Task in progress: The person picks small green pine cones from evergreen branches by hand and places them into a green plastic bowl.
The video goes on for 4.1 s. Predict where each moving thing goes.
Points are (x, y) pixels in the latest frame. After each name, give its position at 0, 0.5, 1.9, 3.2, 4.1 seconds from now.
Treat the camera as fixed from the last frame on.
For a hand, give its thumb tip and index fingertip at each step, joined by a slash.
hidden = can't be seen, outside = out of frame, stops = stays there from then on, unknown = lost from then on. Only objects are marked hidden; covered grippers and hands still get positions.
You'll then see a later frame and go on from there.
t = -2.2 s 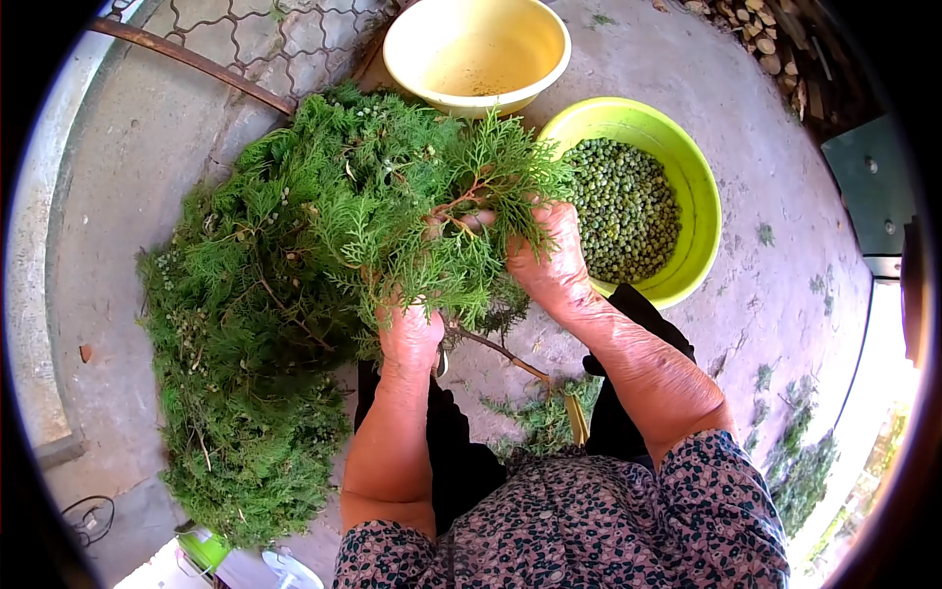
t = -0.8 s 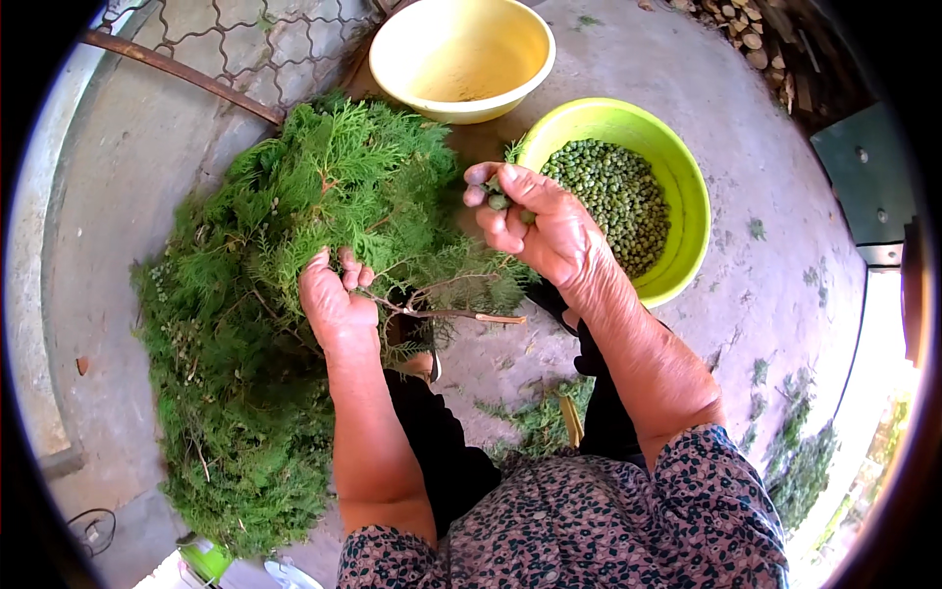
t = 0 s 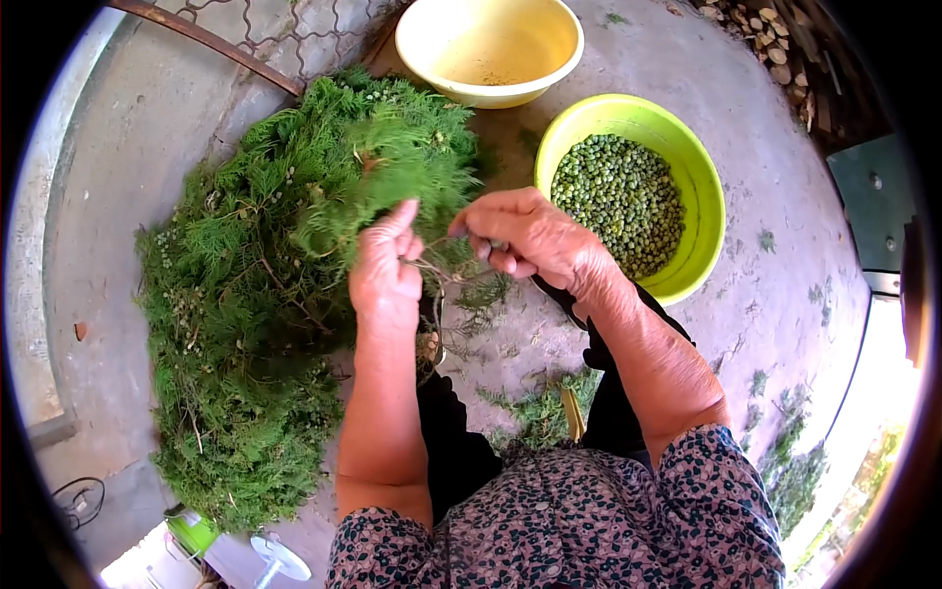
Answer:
evergreen branch with forked stem: (390, 206) (407, 203) (370, 205) (451, 184) (534, 345)
handful of small green cones: (497, 243) (498, 199) hidden hidden hidden
left hand: (413, 202)/(398, 204) (416, 194)/(417, 190) (266, 205)/(283, 203) (312, 221)/(322, 212) (517, 375)/(517, 359)
right hand: (472, 221)/(466, 240) (508, 162)/(473, 180) (691, 129)/(690, 120) (562, 200)/(558, 189) (582, 337)/(584, 340)

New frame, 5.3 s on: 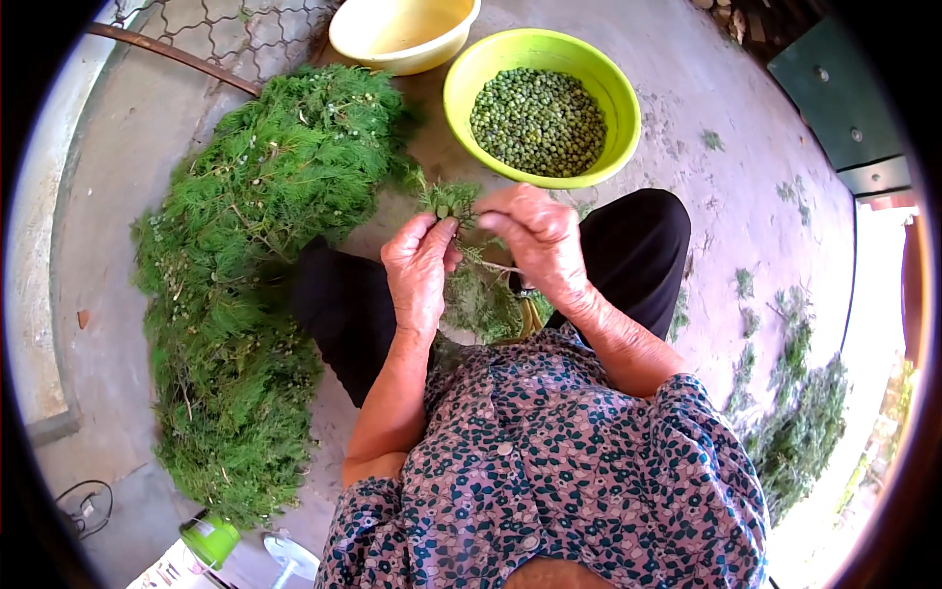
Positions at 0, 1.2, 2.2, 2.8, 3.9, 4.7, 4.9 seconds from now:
evergreen branch with forked stem: (471, 262) (466, 259) (528, 158) (466, 188) hidden hidden hidden
left hand: (449, 221)/(451, 219) (430, 227)/(432, 227) (378, 190)/(386, 187) (342, 177)/(343, 159) (420, 214)/(424, 200) (275, 256)/(273, 252) (279, 242)/(278, 239)
right hand: (490, 220)/(488, 203) (562, 144)/(565, 115) (562, 225)/(566, 207) (548, 215)/(545, 221) (787, 233)/(784, 228) (424, 163)/(413, 159) (423, 159)/(412, 156)

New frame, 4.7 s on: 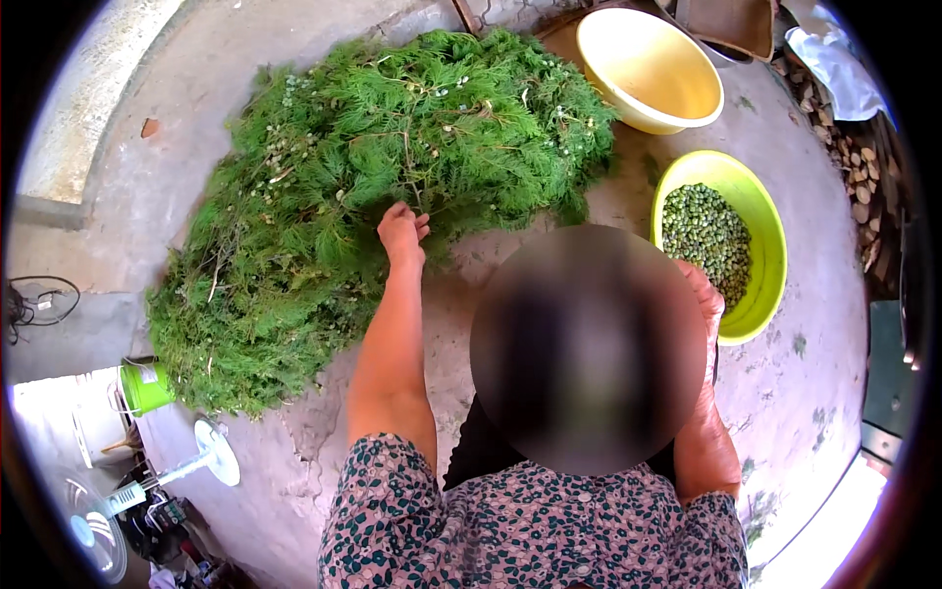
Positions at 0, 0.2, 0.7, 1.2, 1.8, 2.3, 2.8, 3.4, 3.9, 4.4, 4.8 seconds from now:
bushy evergreen branch with cones: (408, 144) (408, 144) (388, 103) (493, 49) (516, 61) (548, 101) (554, 107) (556, 116) (561, 117) (565, 119) (571, 124)
pair of small green cones: hidden hidden hidden hidden hidden (597, 79) (570, 92) (559, 96) (568, 97) (595, 109) hidden
left hand: (410, 211)/(408, 204) (420, 198)/(418, 192) (397, 156)/(392, 159) (499, 104)/(495, 103) (495, 122)/(496, 123) (513, 138)/(522, 145) (538, 102)/(533, 94) (543, 102)/(542, 99) (557, 100)/(559, 108) (566, 106)/(565, 108) (560, 102)/(554, 105)
right hand: (667, 278)/(660, 266) (668, 273)/(659, 261) (658, 265)/(649, 256) (597, 200)/(589, 193) (594, 107)/(599, 102) (574, 99)/(573, 92) (554, 128)/(547, 124) (622, 89)/(627, 78) (576, 104)/(573, 103) (580, 106)/(580, 97) (626, 101)/(612, 101)

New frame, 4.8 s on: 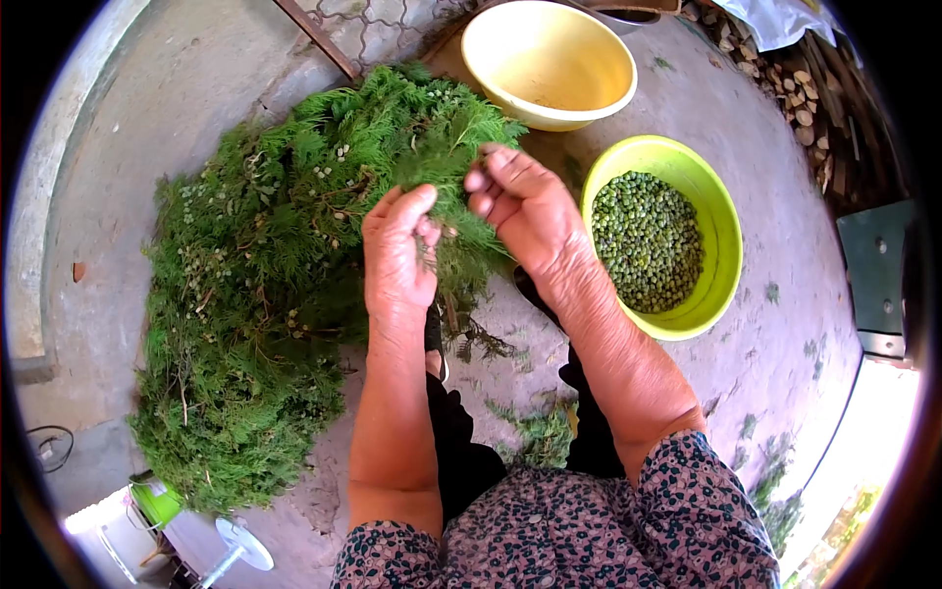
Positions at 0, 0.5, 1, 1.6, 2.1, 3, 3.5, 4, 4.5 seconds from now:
bushy evergreen branch with cones: (449, 199) (447, 206) (444, 195) (435, 135) (426, 131) (422, 166) (434, 177) (447, 220) (419, 221)
small green cone: hidden hidden hidden hidden hidden (342, 148) (385, 151) (446, 168) hidden
left hand: (425, 186)/(420, 191) (363, 175)/(367, 192) (384, 168)/(389, 183) (395, 196)/(412, 199) (346, 211)/(341, 201) (329, 181)/(360, 168) (388, 182)/(387, 181) (435, 193)/(433, 186) (381, 183)/(378, 183)
right hand: (508, 150)/(491, 154) (576, 171)/(565, 152) (417, 280)/(423, 239) (484, 176)/(472, 164) (496, 174)/(488, 171) (484, 204)/(475, 203) (464, 197)/(472, 222) (431, 183)/(442, 163) (440, 226)/(447, 207)

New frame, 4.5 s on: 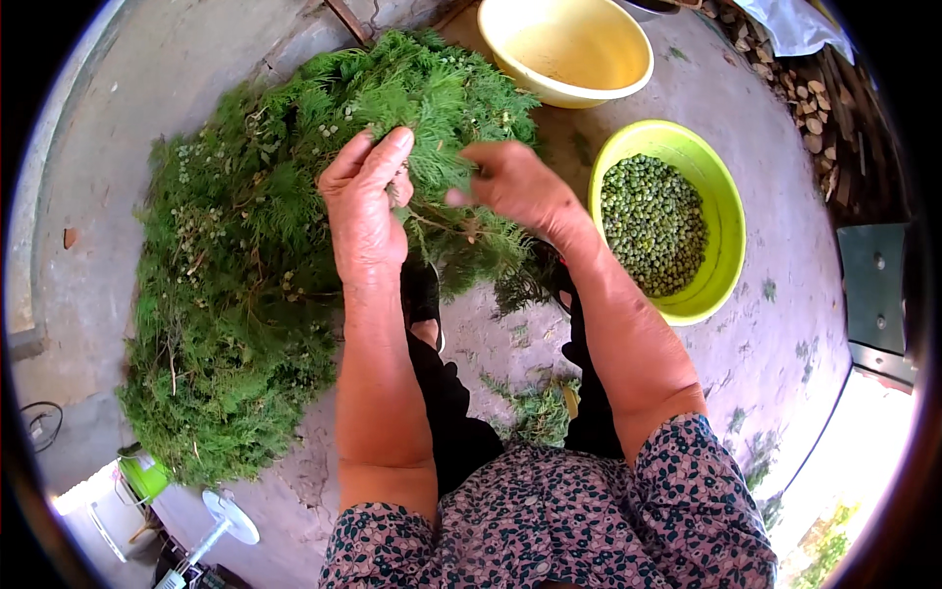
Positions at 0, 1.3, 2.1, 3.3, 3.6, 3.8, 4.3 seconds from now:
bushy evergreen branch with cones: (439, 177) (424, 145) (435, 113) (424, 135) (456, 139) (449, 145) (441, 165)
cluster of small green cones: hidden (399, 124) (407, 165) (430, 166) (457, 170) (442, 164) (461, 157)
left hand: (402, 134)/(398, 134) (436, 135)/(433, 141) (454, 165)/(435, 134) (445, 179)/(427, 150) (467, 185)/(447, 161) (462, 173)/(460, 163) (472, 171)/(477, 163)
right hand: (456, 186)/(464, 168) (483, 225)/(486, 221) (548, 183)/(507, 172) (551, 127)/(549, 117) (395, 288)/(359, 267) (480, 177)/(467, 152) (472, 171)/(463, 136)

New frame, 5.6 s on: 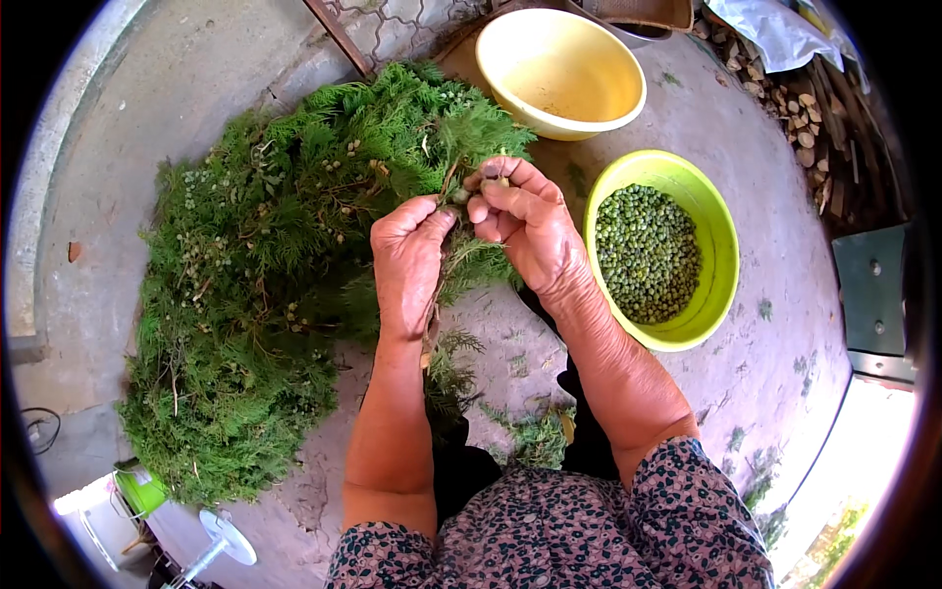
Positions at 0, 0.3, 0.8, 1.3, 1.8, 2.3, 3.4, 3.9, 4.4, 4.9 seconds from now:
bushy evergreen branch with cones: (449, 214) (456, 214) (450, 210) (467, 198) (521, 193) (473, 144) (396, 190) (383, 198) (403, 202) (379, 223)
cluster of small green cones: (478, 188) (537, 183) (612, 180) hidden hidden hidden hidden hidden hidden hidden
left hand: (448, 213)/(455, 206) (455, 211)/(461, 205) (407, 200)/(408, 190) (448, 201)/(448, 189) (499, 211)/(497, 192) (443, 191)/(446, 188) (382, 198)/(408, 175) (391, 248)/(384, 213) (437, 220)/(427, 206) (389, 246)/(409, 215)
right hand: (486, 177)/(479, 180) (470, 195)/(469, 190) (614, 147)/(610, 152) (490, 239)/(490, 227) (502, 267)/(502, 250) (540, 209)/(514, 190) (533, 195)/(526, 200) (597, 144)/(587, 144) (502, 212)/(487, 182) (481, 252)/(472, 221)

